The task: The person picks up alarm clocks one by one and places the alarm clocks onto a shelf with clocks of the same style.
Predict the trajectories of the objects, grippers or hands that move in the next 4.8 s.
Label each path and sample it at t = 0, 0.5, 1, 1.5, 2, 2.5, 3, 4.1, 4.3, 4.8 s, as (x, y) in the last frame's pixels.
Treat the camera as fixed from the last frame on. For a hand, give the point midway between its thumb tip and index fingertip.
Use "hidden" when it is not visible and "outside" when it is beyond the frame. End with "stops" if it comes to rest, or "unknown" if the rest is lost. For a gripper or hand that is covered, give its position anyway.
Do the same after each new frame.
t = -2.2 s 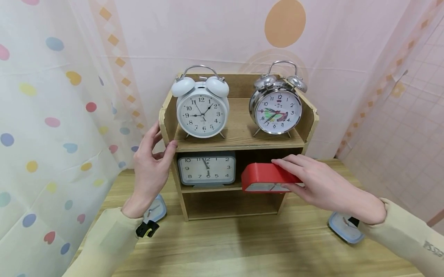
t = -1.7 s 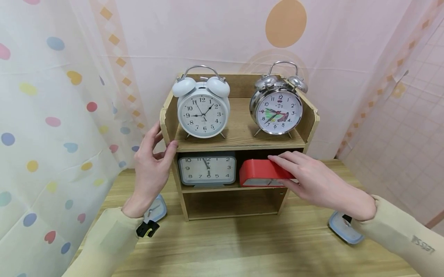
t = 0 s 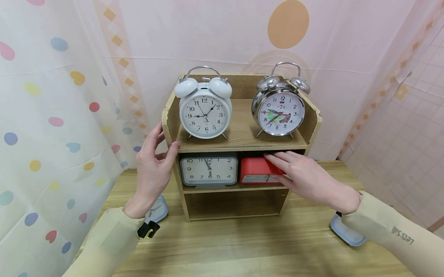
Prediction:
right hand: (260, 166) (259, 168) (258, 166) (260, 165) (260, 162) (260, 159) (261, 157) (264, 156) (262, 156) (259, 159)

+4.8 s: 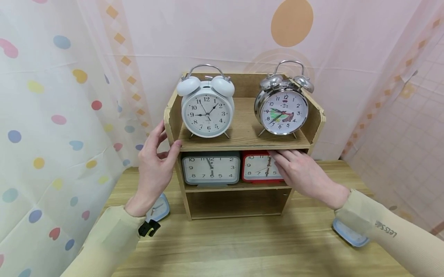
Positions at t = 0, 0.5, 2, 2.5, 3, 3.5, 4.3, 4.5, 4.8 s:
right hand: (261, 158) (261, 164) (300, 178) (306, 180) (315, 186) (326, 195) (332, 204) stops

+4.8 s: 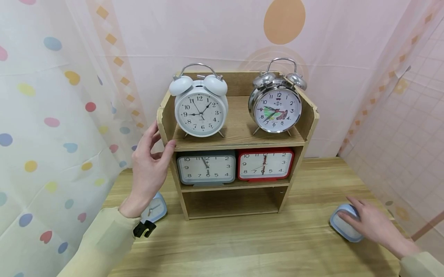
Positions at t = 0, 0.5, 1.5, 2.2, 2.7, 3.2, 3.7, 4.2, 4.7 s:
small light blue alarm clock: (348, 223) (348, 222) (348, 223) (338, 219) (321, 218) (307, 217) (290, 219) (278, 221) (266, 221)
right hand: (330, 204) (332, 207) (337, 211) (324, 209) (307, 209) (293, 208) (277, 211) (264, 213) (253, 214)

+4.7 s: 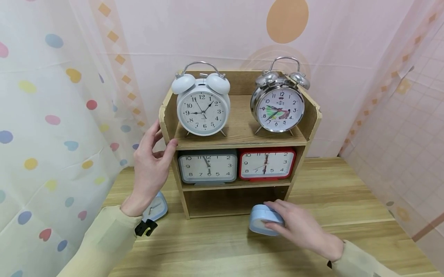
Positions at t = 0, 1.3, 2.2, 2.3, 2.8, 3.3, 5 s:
small light blue alarm clock: (267, 220) (238, 215) (223, 213) (222, 213) (217, 211) (213, 205) (211, 203)
right hand: (254, 213) (225, 209) (211, 207) (210, 207) (204, 206) (201, 201) (202, 198)

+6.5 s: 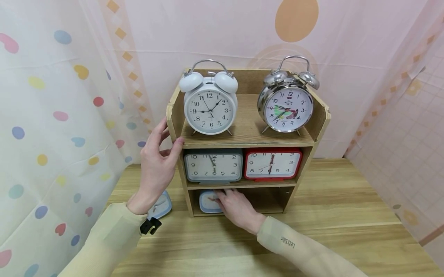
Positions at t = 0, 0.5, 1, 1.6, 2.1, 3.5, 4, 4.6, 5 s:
right hand: (205, 195) (205, 195) (206, 204) (211, 211) (221, 206) (295, 147) (310, 127) (304, 126) (301, 129)

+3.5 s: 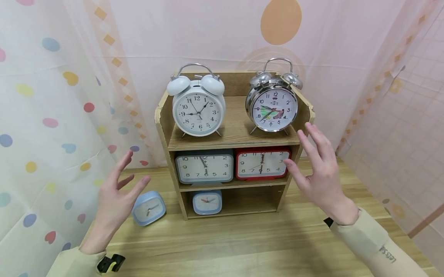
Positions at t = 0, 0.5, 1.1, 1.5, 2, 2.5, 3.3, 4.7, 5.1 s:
left hand: (133, 164) (133, 176) (133, 186) (132, 191) (134, 196) (132, 199) (135, 202) (133, 206) (137, 210)
right hand: (281, 145) (296, 126) (291, 126) (289, 128) (287, 131) stops

